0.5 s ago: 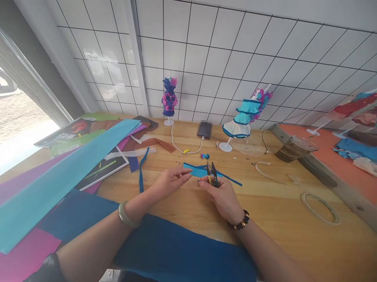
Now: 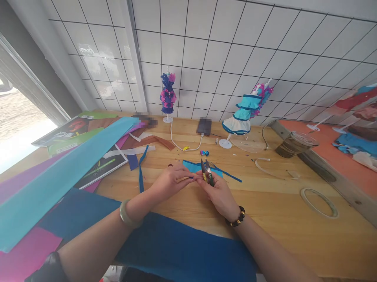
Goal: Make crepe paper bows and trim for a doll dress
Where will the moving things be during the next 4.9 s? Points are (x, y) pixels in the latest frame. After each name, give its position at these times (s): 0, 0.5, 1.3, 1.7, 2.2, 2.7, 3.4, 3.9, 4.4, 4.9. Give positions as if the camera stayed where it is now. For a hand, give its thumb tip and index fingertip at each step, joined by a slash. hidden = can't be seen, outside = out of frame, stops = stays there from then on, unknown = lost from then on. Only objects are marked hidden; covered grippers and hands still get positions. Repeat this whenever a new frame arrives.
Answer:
black and yellow thread snips: (207, 172) (212, 171) (210, 176) (217, 166) (236, 163) (255, 169) (259, 181) (263, 182) stops
turquoise paper strip with dark blue edging: (196, 168) (196, 168) (196, 168) (196, 168) (196, 168) (196, 168) (196, 168) (196, 168) (196, 171) (228, 163)
left hand: (193, 180)/(198, 178) (186, 165)/(191, 172) (185, 165)/(199, 176) (182, 162)/(192, 166) (184, 166)/(190, 168) (181, 164)/(186, 170) (176, 158)/(180, 172) (169, 153)/(172, 174) (173, 155)/(178, 162) (176, 157)/(177, 156)
right hand: (198, 178)/(197, 175) (200, 178)/(200, 172) (204, 176)/(199, 177) (209, 169)/(205, 170) (241, 170)/(239, 171) (249, 172)/(248, 170) (256, 182)/(255, 178) (212, 169)/(208, 166) (208, 173)/(205, 173) (233, 168)/(229, 162)

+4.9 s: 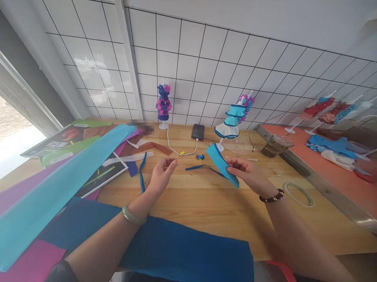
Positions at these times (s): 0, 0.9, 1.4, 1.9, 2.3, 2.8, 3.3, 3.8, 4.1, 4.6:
turquoise paper strip with dark blue edging: (222, 164) (207, 182) stops
small blue and pink paper bow: (200, 157) (199, 156) (216, 144) (234, 124) (237, 121) (237, 120) (241, 120) (244, 119) stops
turquoise and white doll dress on stand: (230, 122) (230, 122) (230, 122) (230, 122) (230, 122) (231, 121) (235, 122) (239, 122) (239, 124) (240, 125)
left hand: (176, 161)/(176, 161) (174, 161)/(175, 162) (171, 156)/(172, 159) (189, 147)/(186, 151) (216, 129)/(210, 126) (234, 122)/(231, 118) (241, 122)/(236, 119) (244, 122)/(240, 120) stops
right hand: (226, 168)/(223, 164) (203, 156)/(201, 157) (221, 146)/(217, 145) (237, 127)/(235, 127) (238, 125)/(236, 125) (241, 124)/(237, 123) (246, 123)/(241, 120) (250, 122)/(244, 120) stops

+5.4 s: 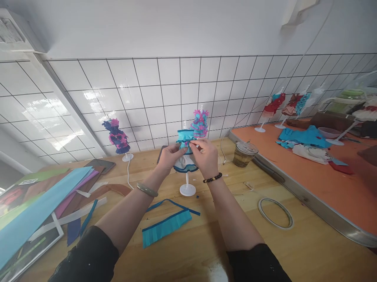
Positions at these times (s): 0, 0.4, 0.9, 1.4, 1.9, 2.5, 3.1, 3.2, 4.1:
left hand: (187, 150)/(187, 146) (185, 148)/(186, 146) (184, 148)/(184, 145) (183, 150)/(184, 147) (185, 153)/(185, 147) (181, 150)/(184, 149) (179, 147)/(182, 150) stops
right hand: (193, 144)/(189, 143) (192, 145)/(188, 144) (191, 146)/(185, 143) (189, 148)/(185, 146) (189, 147)/(188, 150) (188, 145)/(188, 151) (188, 149)/(185, 150) (187, 149)/(185, 150) (190, 147)/(187, 145)

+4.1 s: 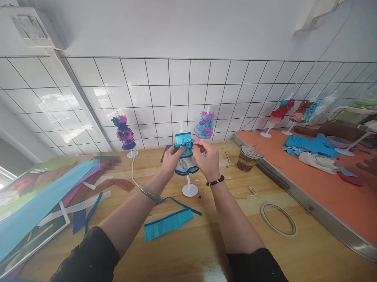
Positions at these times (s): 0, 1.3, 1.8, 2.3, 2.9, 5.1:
small blue and pink paper bow: (188, 146) (187, 146) (186, 146) (186, 148) (190, 157) (192, 165)
turquoise and white doll dress on stand: (185, 154) (185, 154) (185, 154) (186, 155) (192, 160) (192, 166)
left hand: (185, 147)/(186, 148) (186, 151)/(185, 149) (185, 150)/(187, 149) (182, 150)/(183, 154) (189, 158)/(192, 153) (190, 165)/(189, 160)
right hand: (196, 147)/(193, 144) (192, 149)/(190, 149) (192, 149)/(190, 150) (198, 146)/(194, 148) (203, 138)/(197, 137) (197, 141)/(194, 141)

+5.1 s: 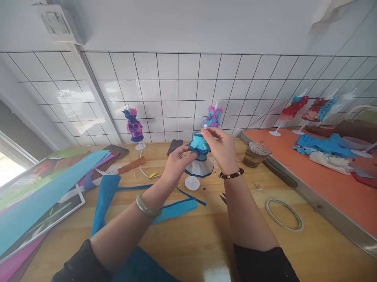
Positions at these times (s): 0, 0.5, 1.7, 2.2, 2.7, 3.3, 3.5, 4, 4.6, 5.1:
turquoise and white doll dress on stand: (199, 155) (199, 155) (207, 146) stops
wide dark blue crepe paper sheet: (127, 251) (127, 251) (127, 251) (127, 251) (127, 251) (136, 273) (137, 269) (143, 246) (146, 249) (146, 249)
left hand: (197, 153)/(197, 150) (191, 151)/(193, 154) (150, 174)/(152, 175) (151, 176)/(153, 176) (148, 174)/(151, 173) (145, 173)/(148, 170) (144, 172)/(147, 170) (151, 174)/(152, 175) (147, 173)/(155, 184) (146, 173)/(155, 177)
right hand: (205, 130)/(202, 131) (205, 131)/(203, 131) (211, 124)/(211, 123) (212, 122)/(214, 120) (221, 118)/(227, 113) outside/(169, 274) outside (189, 238)/(185, 227) (173, 210)/(173, 202) (178, 202)/(177, 199)

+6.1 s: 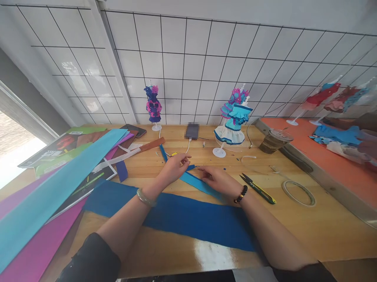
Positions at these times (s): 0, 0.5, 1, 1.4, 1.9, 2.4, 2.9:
turquoise paper strip with dark blue edging: (199, 184) (198, 184) (200, 181) (195, 171) (193, 172) (191, 180) (190, 182)
thin sliver of double-sided tape: hidden hidden (198, 160) (196, 155) (196, 157) (190, 164) (193, 162)
left hand: (189, 162)/(192, 158) (192, 169)/(196, 165) (191, 174)/(198, 159) (190, 168)/(190, 152) (184, 171)/(186, 156) (176, 181)/(185, 163) (176, 183)/(182, 164)
right hand: (206, 179)/(196, 170) (205, 181)/(196, 168) (204, 177)/(198, 160) (204, 173)/(203, 158) (209, 167)/(206, 161) (205, 177)/(200, 171) (208, 163)/(203, 162)

